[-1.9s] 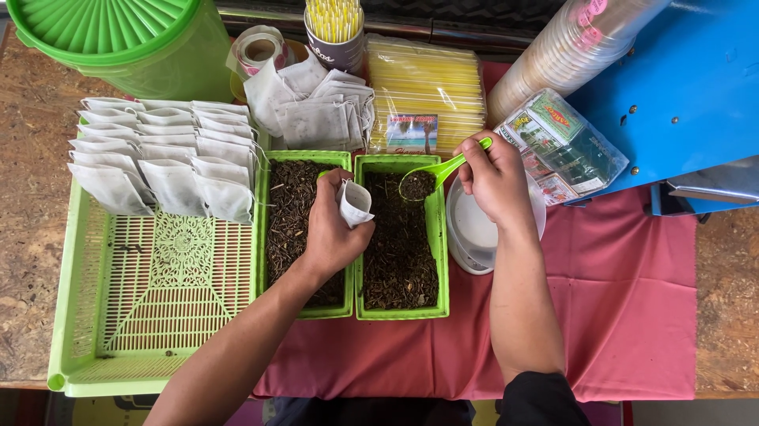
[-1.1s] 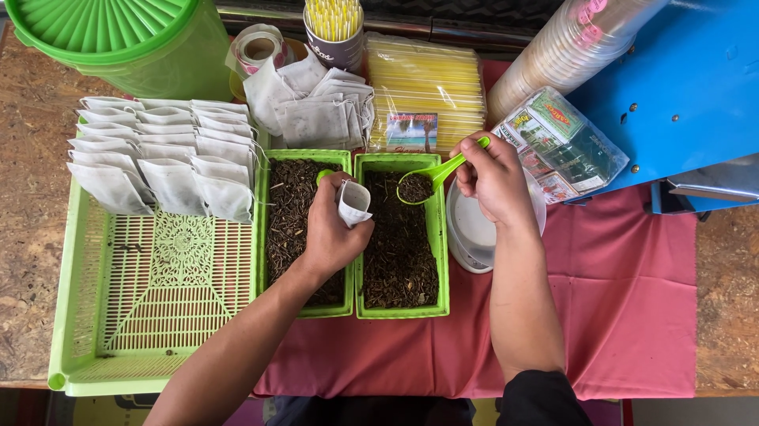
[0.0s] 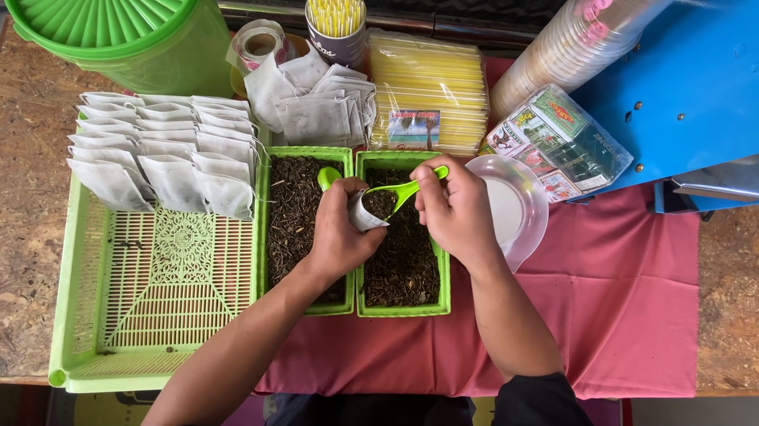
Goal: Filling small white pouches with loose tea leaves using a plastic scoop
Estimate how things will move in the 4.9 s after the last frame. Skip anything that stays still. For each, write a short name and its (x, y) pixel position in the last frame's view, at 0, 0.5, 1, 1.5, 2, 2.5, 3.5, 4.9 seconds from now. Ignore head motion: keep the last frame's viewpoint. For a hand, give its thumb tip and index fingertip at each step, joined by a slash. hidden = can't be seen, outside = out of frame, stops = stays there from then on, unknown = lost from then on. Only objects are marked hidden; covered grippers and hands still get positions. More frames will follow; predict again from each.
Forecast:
green plastic scoop: (403, 192) (396, 186) (392, 192) (391, 192) (390, 192) (384, 194) (425, 177) (440, 162)
white tea pouch: (365, 214) (361, 206) (362, 209) (362, 208) (361, 208) (361, 207) (361, 202) (380, 195)
left hand: (374, 225)/(362, 190) (379, 216)/(350, 170) (378, 217)/(355, 194) (376, 213)/(359, 194) (375, 216)/(356, 194) (379, 215)/(356, 193) (377, 209)/(356, 194) (389, 223)/(372, 194)
right hand: (423, 171)/(412, 179) (420, 172)/(407, 178) (409, 180)/(399, 184) (412, 177)/(403, 181) (413, 176)/(403, 181) (402, 182)/(391, 186) (434, 159)/(436, 159) (402, 195)/(392, 192)

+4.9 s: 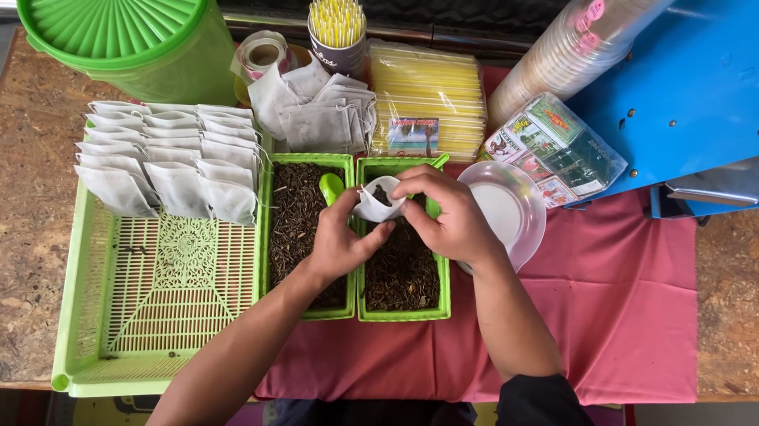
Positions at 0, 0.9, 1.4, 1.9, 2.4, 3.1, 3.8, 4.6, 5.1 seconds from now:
white tea pouch: (379, 200) (383, 199) (385, 197) (385, 201) (389, 196) (389, 191) (460, 200) (483, 210) (479, 215)
left hand: (389, 227)/(372, 199) (392, 221)/(379, 206) (391, 214)/(385, 220) (383, 208)/(381, 217) (386, 213)/(378, 216) (394, 212)/(385, 206) (461, 220)/(450, 205) (479, 226)/(473, 217) (476, 233)/(470, 219)
right hand: (401, 199)/(391, 196) (403, 192)/(399, 185) (409, 181)/(404, 171) (400, 188)/(396, 185) (410, 181)/(403, 173) (390, 205)/(386, 194) (486, 217)/(487, 211) (490, 287)/(479, 269) (487, 287)/(484, 272)

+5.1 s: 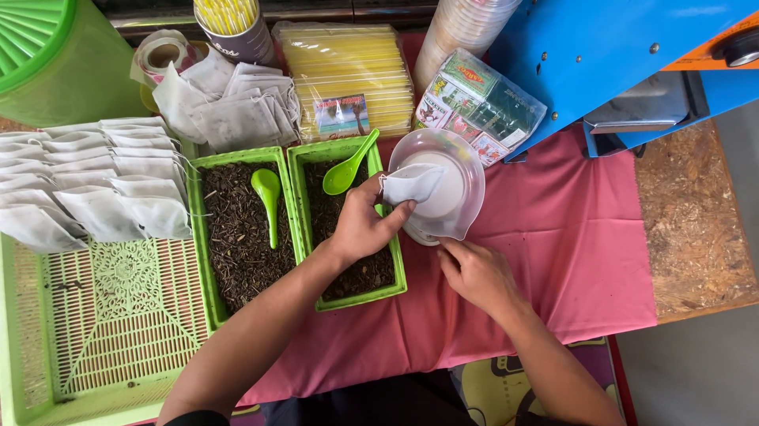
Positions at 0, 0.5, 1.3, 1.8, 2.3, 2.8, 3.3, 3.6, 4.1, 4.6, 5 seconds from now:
white tea pouch: (410, 185) (408, 183) (409, 180) (425, 180) (416, 164) (417, 167) (427, 166) (431, 158) (428, 147) (422, 144) (417, 145)
left hand: (410, 203)/(403, 190) (407, 200)/(401, 183) (407, 201)/(398, 184) (416, 201)/(409, 186) (409, 188)/(401, 178) (411, 190)/(403, 180) (418, 186)/(410, 170) (427, 172)/(419, 156) (417, 160)/(406, 154) (411, 157)/(403, 148) (400, 154)/(397, 143)
right hand: (439, 255)/(435, 241) (443, 253)/(434, 243) (444, 262)/(434, 244) (455, 204)/(465, 172) (475, 169)/(478, 167) (481, 183)/(481, 171) (454, 177)/(476, 139) (453, 152)/(459, 154) (443, 147)/(445, 152) (436, 142)/(435, 147) (433, 141)/(432, 144)

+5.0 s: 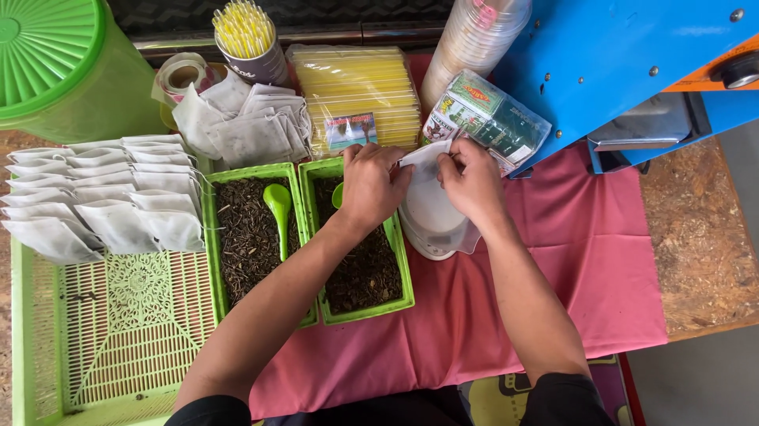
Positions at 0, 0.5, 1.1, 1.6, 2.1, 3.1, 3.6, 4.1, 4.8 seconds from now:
left hand: (409, 170)/(406, 160) (407, 166)/(403, 150) (398, 157)/(396, 108) (329, 200)/(330, 158) (308, 214)/(308, 186) (309, 212)/(312, 202) (307, 211)/(312, 201) (340, 215)/(337, 201) (402, 156)/(397, 150)
right hand: (441, 157)/(440, 161) (440, 160)/(450, 135) (430, 165)/(424, 164) (322, 191)/(315, 189) (292, 208)/(291, 204) (315, 207)/(304, 191) (316, 205)/(309, 188) (351, 186)/(344, 174) (429, 171)/(439, 146)

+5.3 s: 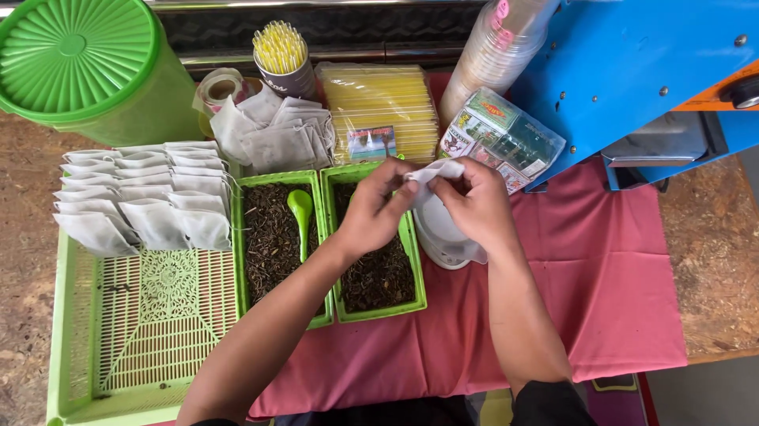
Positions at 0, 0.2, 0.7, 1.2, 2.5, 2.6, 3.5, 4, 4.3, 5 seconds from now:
white tea pouch: (433, 176) (412, 181) (351, 199) (320, 208) (138, 243) (137, 244) (144, 236) (142, 231) (140, 232) (150, 233)
left hand: (411, 184)/(416, 182) (408, 212)/(395, 165) (334, 215)/(329, 201) (311, 216)/(306, 205) (159, 265)/(150, 266) (162, 268)/(157, 266) (178, 264)/(171, 260) (177, 263)/(169, 262) (166, 265)/(163, 262) (141, 260)/(160, 253)
right hand: (434, 180)/(434, 170) (423, 180)/(424, 171) (349, 207)/(347, 190) (324, 204)/(320, 211) (148, 251)/(147, 242) (152, 251)/(150, 244) (163, 228)/(158, 218) (161, 238)/(155, 217) (160, 228)/(167, 226) (155, 298)/(171, 290)

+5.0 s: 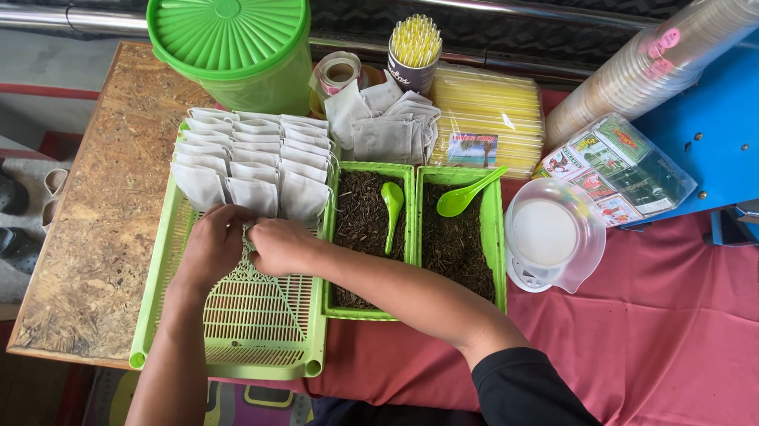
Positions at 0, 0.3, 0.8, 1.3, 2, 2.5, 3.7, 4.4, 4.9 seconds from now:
white tea pouch: (383, 138) (383, 138) (383, 138) (383, 138) (383, 138) (382, 123) (421, 183) (420, 198) (426, 206)
left hand: (239, 221)/(254, 217) (237, 216)/(252, 213) (229, 207)/(246, 210) (245, 215)/(247, 209) (447, 225)/(427, 158) (393, 156)/(397, 150) (433, 212)/(408, 153) (414, 195)/(409, 196) (421, 200)/(417, 202)
right hand: (250, 260)/(261, 255) (217, 272)/(237, 236) (218, 247)/(231, 229) (244, 246)/(245, 242) (411, 181)/(409, 187) (397, 133)/(390, 122) (453, 180)/(451, 162) (443, 196)/(438, 182) (449, 193)/(445, 188)

